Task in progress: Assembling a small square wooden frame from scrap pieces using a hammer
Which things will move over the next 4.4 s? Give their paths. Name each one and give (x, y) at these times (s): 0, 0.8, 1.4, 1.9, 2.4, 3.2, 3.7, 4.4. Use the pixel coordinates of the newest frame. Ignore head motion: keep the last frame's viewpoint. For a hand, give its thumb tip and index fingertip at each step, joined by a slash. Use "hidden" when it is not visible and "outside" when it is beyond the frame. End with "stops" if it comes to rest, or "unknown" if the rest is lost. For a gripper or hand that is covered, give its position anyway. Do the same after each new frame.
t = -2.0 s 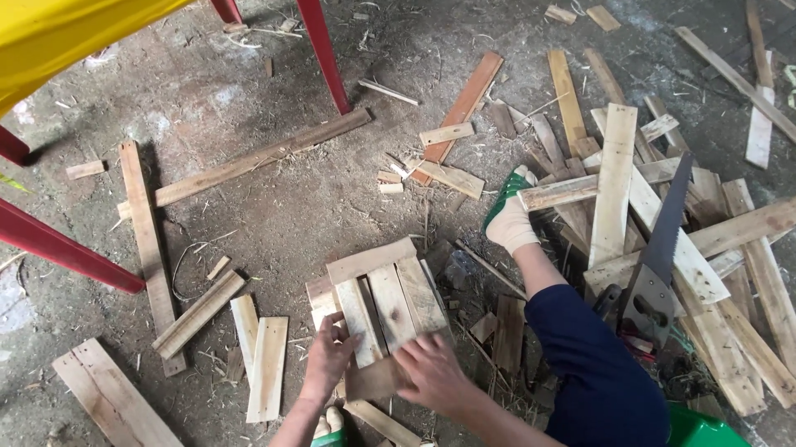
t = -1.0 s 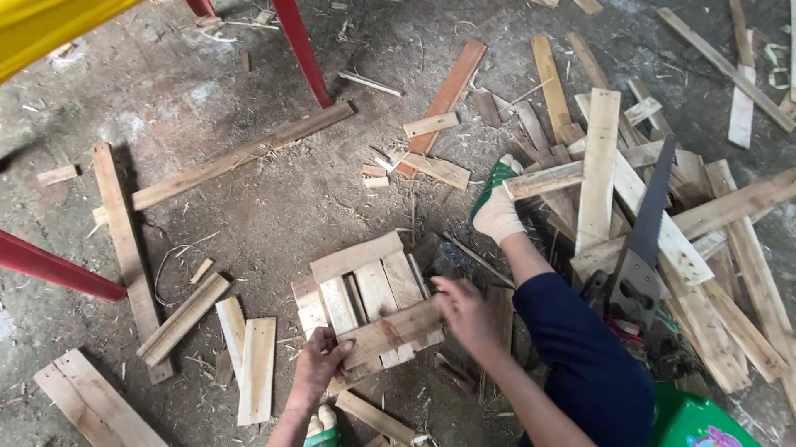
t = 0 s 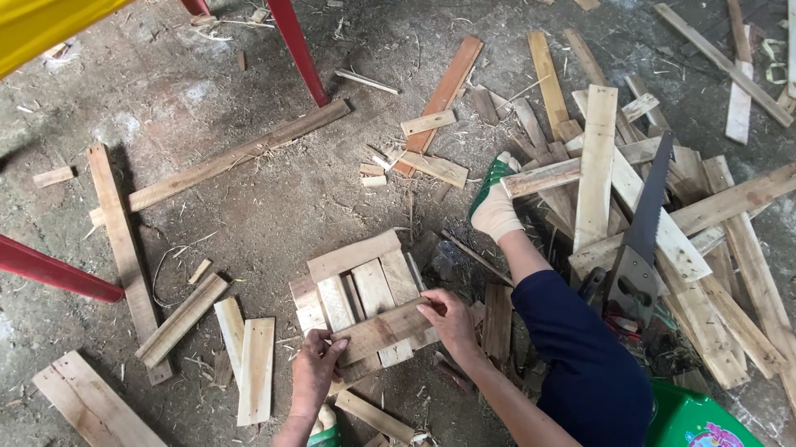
short brown wooden slat: (382, 332) (381, 331) (330, 311) (260, 302) (317, 307) (375, 329) stops
three-sided wooden frame: (358, 271) (358, 271) (285, 256) (180, 249) (259, 252) (352, 273) (358, 277) (358, 277)
slatted wooden panel: (372, 300) (372, 300) (379, 326) (298, 377) (226, 412) (256, 363) stops
left hand: (343, 343)/(335, 338) (342, 342)/(343, 330) (287, 343)/(294, 338) (209, 346)/(214, 344) (273, 342)/(273, 345) (340, 345)/(328, 339) (341, 342)/(330, 338) (335, 346)/(332, 342)
right hand: (422, 311)/(422, 297) (422, 311)/(421, 301) (422, 311)/(435, 301) (349, 362)/(341, 357) (292, 401)/(288, 397) (413, 311)/(414, 293) stops

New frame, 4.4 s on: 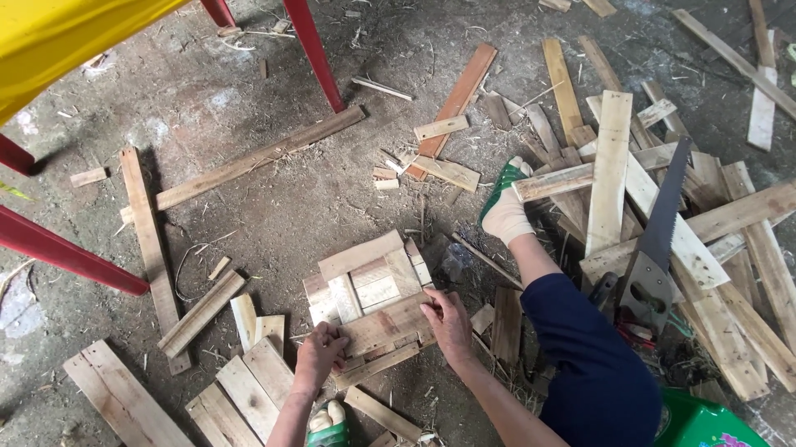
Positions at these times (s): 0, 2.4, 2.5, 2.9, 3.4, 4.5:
right hand: (424, 310)/(425, 291) (488, 269)/(491, 269) (498, 244)/(502, 226) (488, 255)/(493, 257) (504, 203)/(526, 157) (426, 307)/(427, 300)

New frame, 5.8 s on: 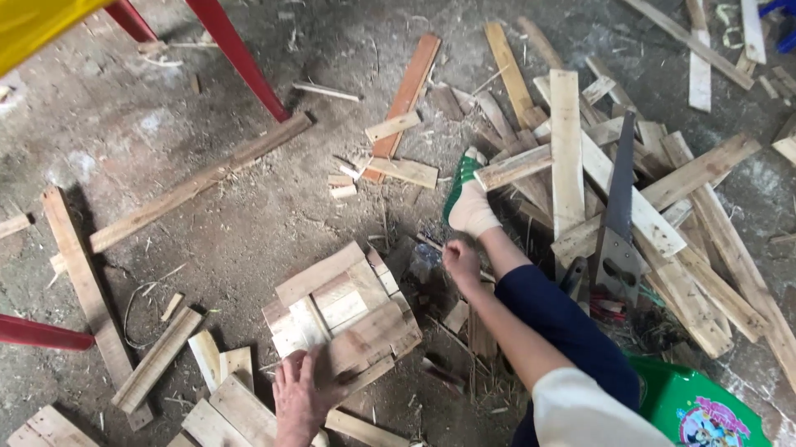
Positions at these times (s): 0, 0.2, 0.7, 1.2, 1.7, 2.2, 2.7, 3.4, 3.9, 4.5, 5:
short brown wooden slat: (361, 340) (359, 351) (324, 343) (310, 358) (348, 309) (352, 305) (348, 333) (342, 335) (338, 338) (333, 357) (338, 349)
folded reddish sandpaper: (444, 374) (444, 374) (442, 388) (322, 310) (319, 335) (370, 302) (320, 363) (314, 368) (304, 378) (348, 313) (352, 305)
left hand: (358, 398)/(318, 345) (336, 390)/(316, 348) (298, 365)/(287, 340) (287, 373)/(295, 356) (295, 370)/(319, 355) (360, 339)/(333, 310) (331, 365)/(336, 365) (315, 373)/(334, 361) (304, 372)/(333, 393) (308, 373)/(329, 381) (309, 371)/(336, 390)
right hand: (447, 253)/(445, 248) (462, 200)/(475, 160) (439, 367)/(439, 364) (336, 310)/(335, 297) (333, 327)/(321, 319) (386, 304)/(384, 292) (335, 356)/(324, 344) (322, 362)/(324, 359) (316, 378)/(310, 365) (343, 319)/(339, 315) (357, 302)/(350, 298)

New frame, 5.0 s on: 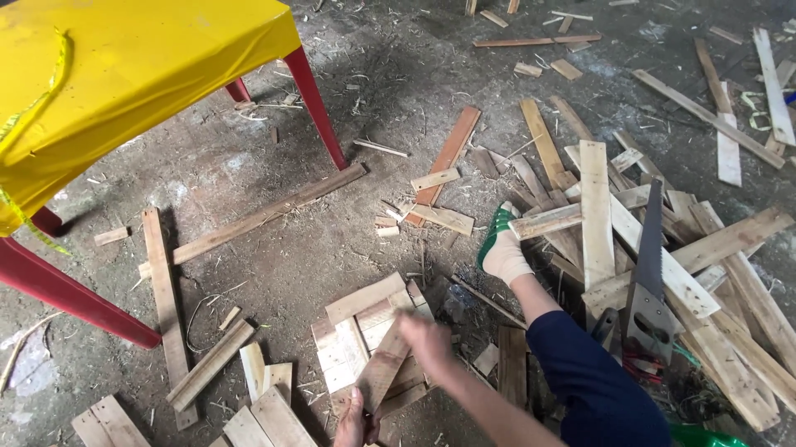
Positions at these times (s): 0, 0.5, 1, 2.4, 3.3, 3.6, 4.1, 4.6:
folded reddish sandpaper: (405, 317) (406, 310) (410, 308) (407, 309) (438, 332) (431, 331) (419, 320) (413, 315)
left hand: (351, 388)/(375, 411) (351, 389)/(373, 411) (353, 393)/(371, 406) (358, 395)/(364, 397) (358, 397)/(367, 400) (356, 395)/(365, 398) stops
right hand: (403, 323)/(397, 318) (410, 316)/(407, 308) (414, 317)/(410, 302) (413, 323)/(409, 313) (442, 347)/(438, 329) (428, 346)/(425, 321) (421, 333)/(416, 318) (416, 330)/(412, 311)

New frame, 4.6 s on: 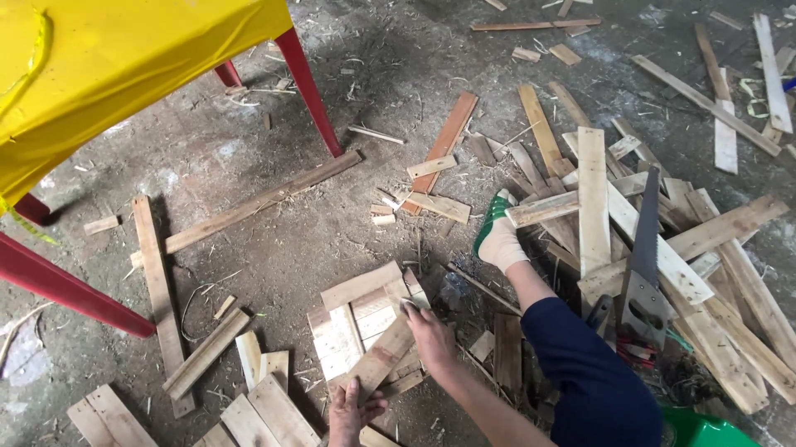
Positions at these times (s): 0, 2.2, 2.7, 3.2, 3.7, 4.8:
short brown wooden slat: (382, 356) (390, 331) (376, 342) (393, 340) (396, 340) (400, 342)
folded reddish sandpaper: (409, 305) (404, 354) (404, 389) (420, 296) (430, 291) (437, 294)
left hand: (353, 383)/(358, 382) (422, 328)/(432, 325) (371, 318)/(376, 312) (360, 344)/(371, 343) (368, 351)/(370, 349) (376, 365)/(373, 354)
right hand: (412, 320)/(408, 302) (509, 222)/(507, 208) (398, 378)/(403, 386) (418, 299)/(423, 295) (423, 312)/(421, 294) (430, 304)/(431, 295)

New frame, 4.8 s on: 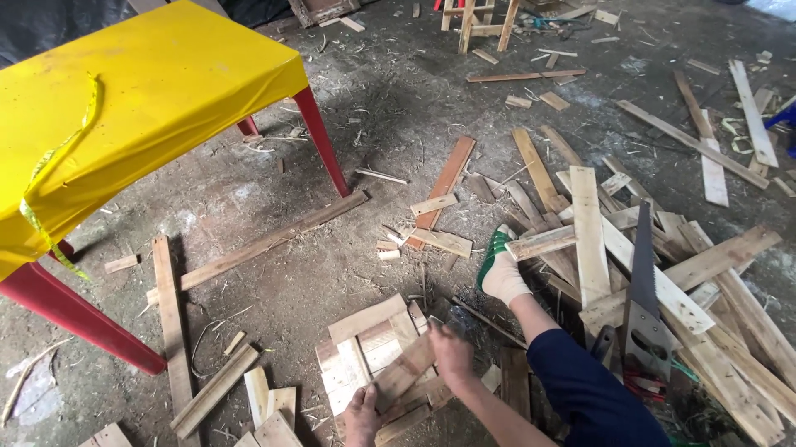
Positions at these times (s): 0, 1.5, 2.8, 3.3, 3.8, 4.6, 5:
short brown wooden slat: (403, 372) (404, 369) (403, 358) (403, 366) (409, 360) (415, 355) (420, 353)
folded reddish sandpaper: (438, 323) (436, 315) (403, 353) (435, 334) (444, 323) (375, 363) (392, 356)
left hand: (380, 397)/(377, 386) (368, 392)/(381, 389) (383, 394)/(379, 384) (381, 389)/(386, 375) (382, 387)/(385, 372) (372, 381)/(381, 380) (387, 379)/(388, 368)
right hand: (431, 333)/(433, 323) (432, 329)/(430, 318) (403, 364)/(402, 354) (426, 342)/(417, 334) (441, 331)/(440, 334) (378, 375)/(374, 358) (403, 366)/(397, 355)

